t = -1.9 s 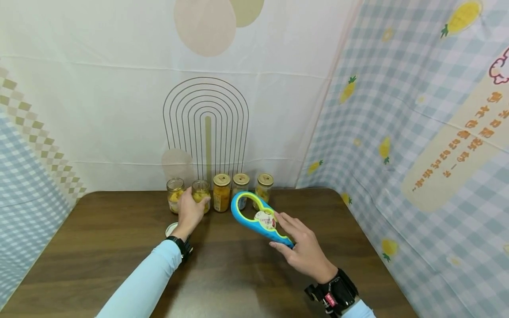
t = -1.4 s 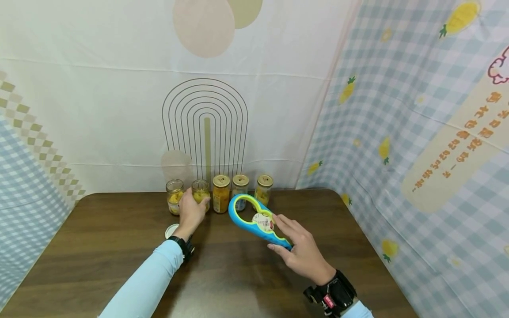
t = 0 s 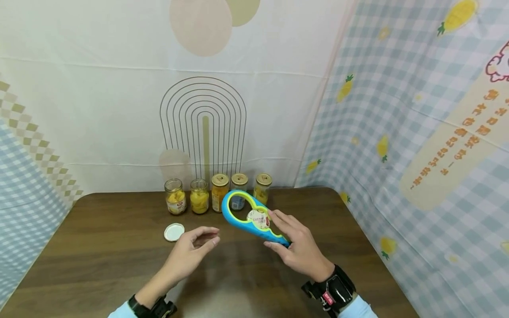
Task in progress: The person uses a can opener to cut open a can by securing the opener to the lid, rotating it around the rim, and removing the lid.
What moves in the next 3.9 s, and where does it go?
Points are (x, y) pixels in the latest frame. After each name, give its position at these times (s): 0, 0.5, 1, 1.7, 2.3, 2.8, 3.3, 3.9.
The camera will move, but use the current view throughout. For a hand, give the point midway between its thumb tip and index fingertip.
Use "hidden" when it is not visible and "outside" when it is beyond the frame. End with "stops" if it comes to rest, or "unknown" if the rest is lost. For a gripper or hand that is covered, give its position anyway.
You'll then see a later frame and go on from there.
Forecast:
blue and green jar opener: (254, 217) (254, 220) (243, 224) (241, 226) (242, 225) (255, 218) (266, 216) (268, 215)
white printed jar lid: (258, 219) (258, 221) (247, 226) (246, 227) (246, 227) (235, 231) (219, 231) (206, 234)
left hand: (222, 234) (233, 232) (244, 216) (245, 217) (247, 216) (237, 223) (223, 225) (214, 232)
right hand: (268, 226) (268, 228) (258, 231) (256, 234) (257, 232) (269, 226) (279, 225) (281, 225)

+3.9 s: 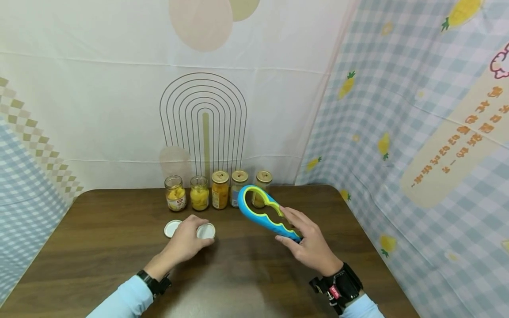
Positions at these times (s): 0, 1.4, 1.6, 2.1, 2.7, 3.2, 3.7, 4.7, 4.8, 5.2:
white printed jar lid: (206, 231) (199, 229) (199, 226) (199, 225) stops
left hand: (214, 229) (205, 229) (205, 225) (205, 224) (207, 221) (215, 227) (218, 234) (220, 198) (221, 195) (222, 188)

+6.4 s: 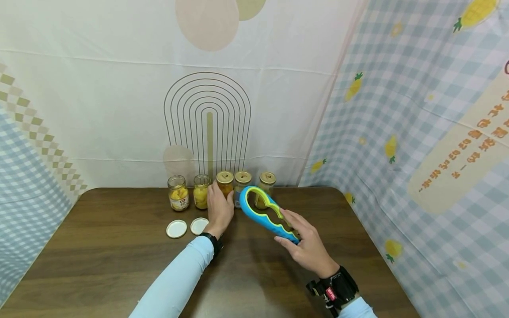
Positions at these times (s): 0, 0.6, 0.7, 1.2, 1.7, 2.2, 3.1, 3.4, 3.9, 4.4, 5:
blue and green jar opener: (269, 215) (270, 215) (270, 214) (269, 213) (267, 214) (258, 214) (241, 213) (241, 214) stops
glass jar of orange fruit: (225, 191) (227, 194) (227, 196) (230, 211) (226, 232) (229, 231) (237, 232) (236, 233) (235, 234) (239, 237) (237, 242)
gold jar lid: (225, 178) (227, 182) (227, 183) (231, 198) (227, 215) (231, 214) (245, 213) (245, 214) stops
left hand: (227, 185) (229, 189) (230, 190) (234, 207) (231, 224) (235, 223) (243, 222) (244, 223) (243, 225) (245, 230) (244, 233)
right hand: (279, 223) (280, 223) (280, 223) (280, 222) (278, 223) (270, 222) (254, 220) (254, 222) stops

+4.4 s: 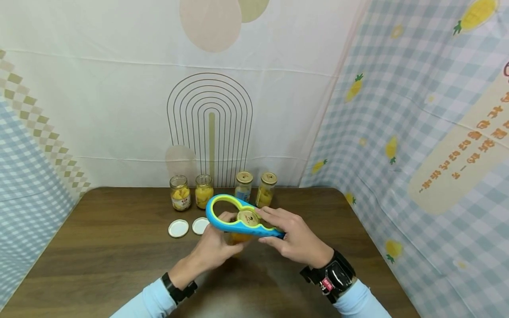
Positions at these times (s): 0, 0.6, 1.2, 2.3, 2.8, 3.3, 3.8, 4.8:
blue and green jar opener: (244, 217) (243, 217) (261, 209) (265, 214) (264, 217) (263, 217) stops
glass jar of orange fruit: (241, 236) (239, 241) (232, 222) (223, 199) (224, 192) stops
gold jar lid: (248, 218) (248, 217) (265, 209) (268, 214) (267, 218) (266, 218) stops
left hand: (247, 229) (246, 232) (237, 213) (226, 193) (227, 186) (226, 186) (224, 189) (235, 231)
right hand: (259, 225) (259, 224) (275, 217) (277, 224) (277, 226) unknown

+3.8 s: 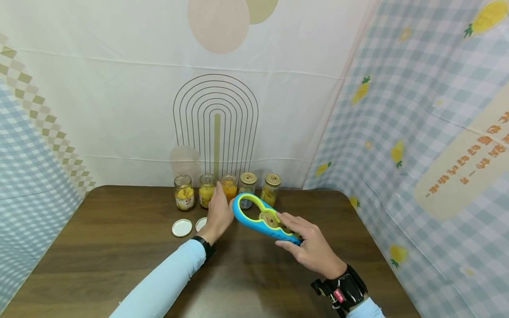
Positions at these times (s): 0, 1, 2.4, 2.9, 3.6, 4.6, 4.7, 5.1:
blue and green jar opener: (266, 219) (263, 218) (250, 225) (251, 223) (271, 208) (279, 207) stops
gold jar lid: (269, 220) (266, 218) (254, 226) (254, 227) (236, 227) (233, 238) (232, 237) (231, 234)
left hand: (228, 189) (238, 232) (253, 221) (254, 223) (239, 228) (241, 238) (240, 237) (235, 235)
right hand: (278, 228) (275, 227) (264, 233) (265, 231) (284, 218) (291, 217) stops

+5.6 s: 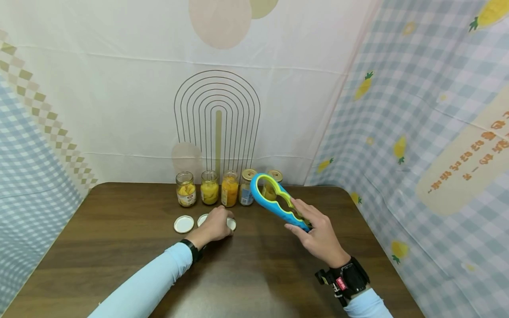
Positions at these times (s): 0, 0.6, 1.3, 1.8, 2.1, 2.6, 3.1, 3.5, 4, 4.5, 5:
blue and green jar opener: (279, 202) (280, 203) (282, 203) (284, 203) (285, 205) stops
left hand: (236, 225) (236, 222) (237, 219) (241, 234) (242, 239) (243, 233) (249, 202) (252, 191) (252, 185) (252, 181) (253, 180)

